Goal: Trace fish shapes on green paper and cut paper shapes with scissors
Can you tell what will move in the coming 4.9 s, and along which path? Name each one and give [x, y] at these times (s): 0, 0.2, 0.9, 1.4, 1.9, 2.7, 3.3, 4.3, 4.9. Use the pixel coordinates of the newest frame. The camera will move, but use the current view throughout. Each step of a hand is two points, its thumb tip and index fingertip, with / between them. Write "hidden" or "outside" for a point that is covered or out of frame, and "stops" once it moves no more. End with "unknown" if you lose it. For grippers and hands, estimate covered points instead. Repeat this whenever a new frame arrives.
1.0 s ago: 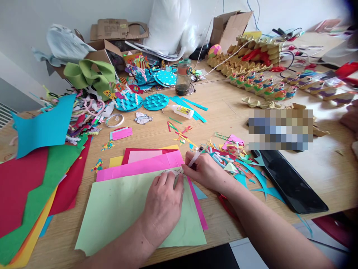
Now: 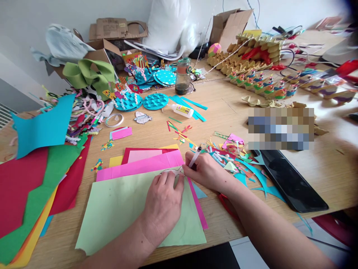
white pen with black tip: [193, 160] [193, 160] [193, 160] [200, 156] [193, 169] [188, 169] [166, 155] [162, 160] [161, 162]
left hand: [177, 189]/[183, 176] [178, 188]/[182, 176] [177, 189]/[183, 176] [178, 188]/[182, 175] [180, 189]/[183, 174] [188, 194]/[178, 177] [189, 194]/[175, 177] [187, 197]/[177, 177] [187, 196]/[177, 177]
right hand: [186, 167]/[193, 171] [187, 168]/[193, 171] [186, 168]/[193, 171] [187, 162]/[192, 166] [186, 165]/[182, 168] [181, 164]/[182, 171] [150, 159]/[152, 167] [153, 162]/[162, 171] [152, 165]/[161, 173]

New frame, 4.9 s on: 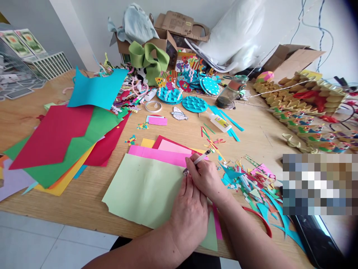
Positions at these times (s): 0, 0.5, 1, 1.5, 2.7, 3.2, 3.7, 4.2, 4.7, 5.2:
white pen with black tip: [197, 161] [197, 161] [197, 161] [197, 162] [196, 163] [196, 163] [196, 163] [196, 163] [195, 163] [229, 159]
right hand: [187, 160]/[194, 171] [184, 164]/[188, 171] [183, 163]/[189, 173] [184, 163]/[189, 172] [184, 164]/[189, 173] [184, 164]/[188, 173] [184, 164]/[189, 173] [184, 164]/[189, 174] [184, 165]/[190, 174] [204, 152]/[206, 160]

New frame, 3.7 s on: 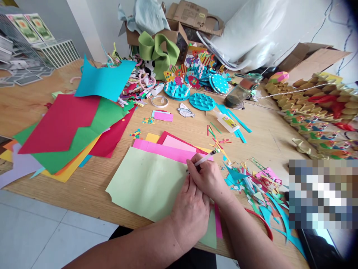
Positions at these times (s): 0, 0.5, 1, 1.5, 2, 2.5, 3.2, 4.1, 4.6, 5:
white pen with black tip: [201, 161] [202, 161] [200, 161] [237, 160] [290, 163] [225, 182] [215, 183] [218, 181] stops
left hand: [210, 200]/[206, 181] [210, 200]/[206, 180] [209, 199]/[206, 181] [210, 201]/[203, 181] [193, 181]/[201, 173] [202, 177]/[202, 175] [196, 176]/[200, 176] stops
right hand: [189, 161]/[194, 171] [189, 161]/[194, 171] [188, 162]/[194, 171] [212, 151]/[212, 158] [265, 149]/[256, 153] [209, 182]/[208, 183] [199, 180]/[197, 179] [203, 180]/[201, 181] [205, 180]/[203, 182] [206, 179]/[204, 182]

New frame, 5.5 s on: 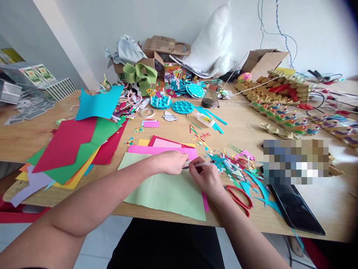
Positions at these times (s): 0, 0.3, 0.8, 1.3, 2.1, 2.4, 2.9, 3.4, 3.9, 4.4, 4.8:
white pen with black tip: [199, 165] [199, 165] [200, 164] [201, 162] [202, 160] [203, 160] [206, 158] [207, 158] [205, 159] [207, 160] [205, 163]
right hand: [190, 165]/[190, 169] [192, 165]/[192, 170] [195, 165]/[194, 170] [196, 163]/[196, 166] [200, 162]/[198, 165] [200, 161]/[199, 164] [201, 160]/[200, 163] [202, 159]/[202, 163] [201, 160]/[201, 164] [200, 162]/[199, 165] [200, 163]/[199, 169]

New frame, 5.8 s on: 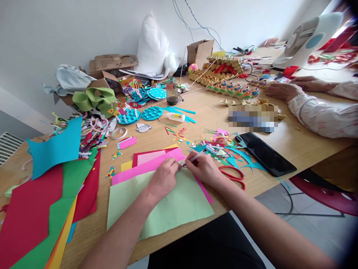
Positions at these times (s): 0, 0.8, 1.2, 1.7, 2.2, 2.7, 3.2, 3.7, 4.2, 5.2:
white pen with black tip: [192, 159] [195, 158] [195, 158] [197, 156] [198, 156] [198, 156] [203, 154] [208, 152] [181, 144] [181, 153]
left hand: [172, 169]/[183, 171] [178, 169]/[185, 169] [178, 171]/[185, 168] [178, 172]/[185, 168] [178, 171]/[185, 168] [178, 172]/[185, 167] [172, 171]/[184, 163] [176, 176]/[184, 171] [180, 180]/[181, 174] [184, 182]/[184, 172]
right hand: [186, 162]/[189, 167] [189, 161]/[193, 168] [190, 161]/[194, 168] [192, 160]/[195, 166] [193, 159]/[197, 165] [193, 159]/[196, 165] [195, 157]/[196, 160] [196, 154]/[197, 157] [172, 151]/[174, 153] [173, 157]/[176, 161]

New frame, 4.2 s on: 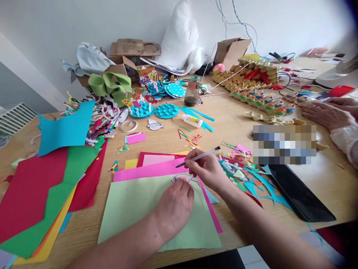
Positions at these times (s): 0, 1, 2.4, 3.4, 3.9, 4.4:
white pen with black tip: [198, 157] [194, 164] stops
right hand: [185, 162]/[187, 165] [183, 167]/[186, 172] stops

